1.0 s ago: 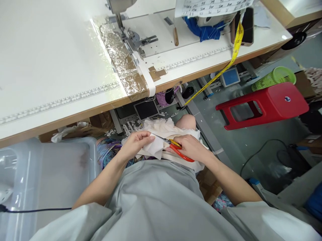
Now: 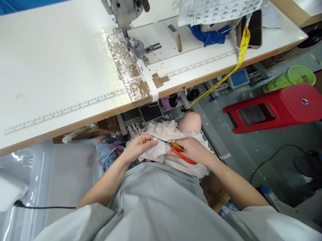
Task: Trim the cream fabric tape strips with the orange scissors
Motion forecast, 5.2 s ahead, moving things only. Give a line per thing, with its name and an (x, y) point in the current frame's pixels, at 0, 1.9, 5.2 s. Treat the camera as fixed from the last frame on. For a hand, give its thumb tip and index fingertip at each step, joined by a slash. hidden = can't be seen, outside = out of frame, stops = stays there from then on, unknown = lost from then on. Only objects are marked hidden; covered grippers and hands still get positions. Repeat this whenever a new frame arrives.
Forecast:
orange and yellow scissors: (176, 149) (163, 49) (163, 49)
cream fabric strip: (156, 149) (130, 92) (119, 93)
left hand: (160, 141)/(155, 147) (30, 121)/(33, 128) unknown
right hand: (166, 152)/(179, 153) (254, 9)/(243, 17) (184, 80)/(181, 69)

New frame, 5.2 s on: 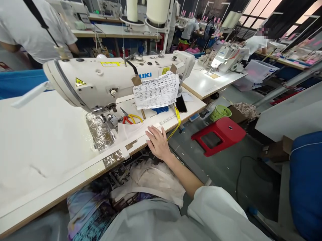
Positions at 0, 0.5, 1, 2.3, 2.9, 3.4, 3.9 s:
cream fabric strip: (96, 163) (98, 160) (89, 163) (81, 208) stops
cream fabric strip: hidden hidden hidden (154, 174) (141, 166) (109, 207) (86, 148)
right hand: (147, 140)/(145, 133) (151, 136)/(148, 130) (148, 140)/(143, 133) (156, 162)/(159, 163) (154, 157)/(150, 156) (151, 176)/(160, 173) (150, 115)/(146, 114)

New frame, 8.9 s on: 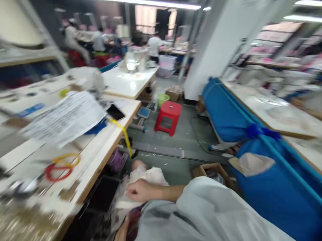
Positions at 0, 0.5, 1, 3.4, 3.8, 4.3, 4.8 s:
cream fabric strip: (122, 204) (116, 230) outside outside outside outside outside
right hand: (129, 197)/(132, 198) (127, 222)/(127, 219) (87, 152)/(82, 155) (90, 189)/(73, 187) (82, 189)/(75, 181) (94, 165)/(90, 158) (114, 194)/(111, 198)

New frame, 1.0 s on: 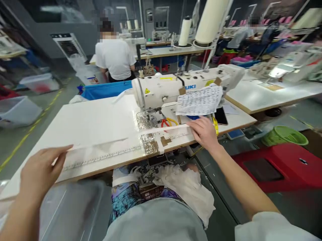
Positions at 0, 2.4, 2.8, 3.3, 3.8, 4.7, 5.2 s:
cream fabric strip: (131, 143) (127, 150) (127, 150) (134, 149) (132, 173) (126, 176) (126, 176)
cream fabric strip: hidden hidden hidden hidden hidden (186, 185) (161, 171)
left hand: (66, 153)/(73, 148) (86, 167)/(81, 154) unknown
right hand: (191, 129)/(185, 128) (171, 150)/(167, 140) (169, 145)/(168, 138) (182, 139)/(182, 132) (177, 169)/(172, 168) (191, 167)/(186, 168) (193, 165)/(194, 167)

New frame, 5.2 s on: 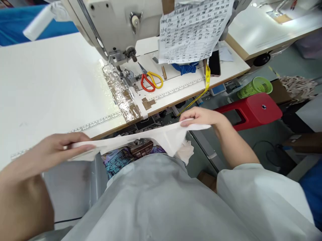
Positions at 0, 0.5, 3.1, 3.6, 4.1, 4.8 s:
cream fabric strip: (146, 137) (110, 108) (106, 121) (110, 119) (119, 130) (112, 145)
pile of cream fabric pieces: (184, 151) (184, 151) (184, 151) (184, 151) (184, 151) (168, 138)
right hand: (181, 125)/(181, 127) (175, 91)/(168, 88) (157, 104)/(156, 95) (164, 97)/(164, 89) (164, 115)/(157, 113) (167, 148)/(172, 140)

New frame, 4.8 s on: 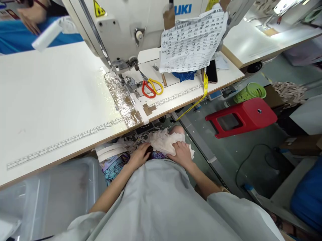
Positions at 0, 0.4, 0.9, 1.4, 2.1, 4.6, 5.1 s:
pile of cream fabric pieces: (169, 143) (173, 146) (172, 146) (113, 166) (115, 148) (105, 156) (105, 156)
left hand: (148, 152)/(152, 144) (161, 151)/(168, 142) (172, 153)/(177, 145) (84, 183)/(94, 167) (94, 162)/(98, 150) (121, 138)/(124, 130) (123, 139)/(129, 138)
right hand: (167, 153)/(172, 145) (174, 158)/(177, 152) unknown

